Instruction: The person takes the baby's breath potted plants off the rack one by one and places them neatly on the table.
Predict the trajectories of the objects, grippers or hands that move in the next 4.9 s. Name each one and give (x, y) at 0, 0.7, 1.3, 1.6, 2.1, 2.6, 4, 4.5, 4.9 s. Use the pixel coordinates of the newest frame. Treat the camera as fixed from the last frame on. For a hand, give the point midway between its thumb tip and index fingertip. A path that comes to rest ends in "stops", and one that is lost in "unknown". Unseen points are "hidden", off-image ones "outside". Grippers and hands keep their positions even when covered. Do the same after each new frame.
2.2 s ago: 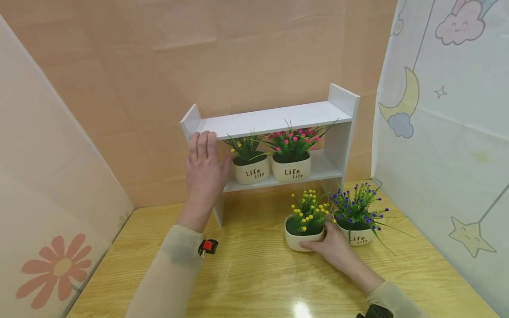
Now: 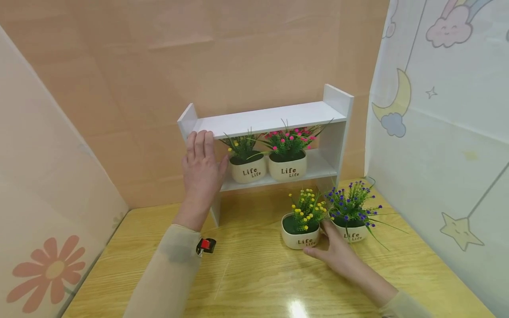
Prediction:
right hand: (318, 235) (325, 243) (328, 230) (333, 211) (328, 181) (325, 147) (321, 127) (322, 130) (322, 132)

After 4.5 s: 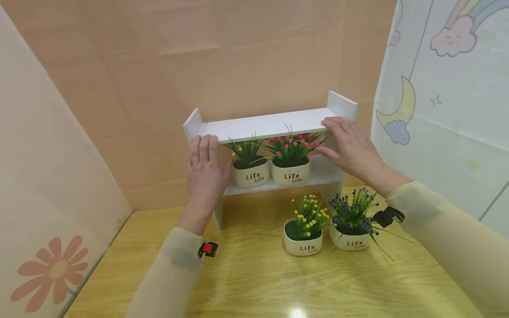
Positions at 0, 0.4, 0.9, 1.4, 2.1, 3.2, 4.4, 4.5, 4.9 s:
left hand: (226, 149) (226, 148) (225, 155) (234, 165) (241, 165) (248, 162) (251, 164) (251, 165) (248, 170)

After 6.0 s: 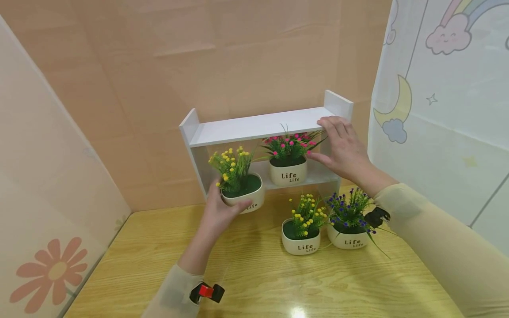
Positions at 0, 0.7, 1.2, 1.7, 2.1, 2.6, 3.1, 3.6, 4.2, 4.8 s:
yellow baby's breath in cream pot: (240, 185) (245, 204) (253, 219) (257, 228) (258, 231) stops
left hand: (242, 190) (248, 209) (254, 223) (258, 231) (259, 234) (260, 237) (261, 238) (254, 231) (247, 213) (252, 204)

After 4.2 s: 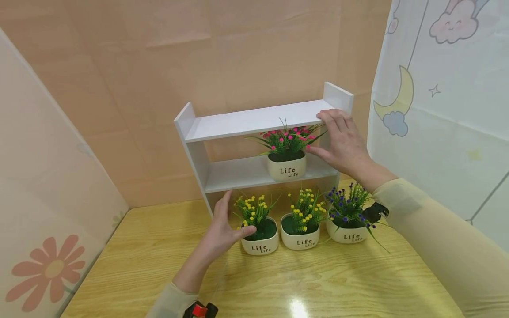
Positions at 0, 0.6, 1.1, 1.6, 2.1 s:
left hand: (246, 210) (250, 201) (260, 187) (268, 173) (274, 162)

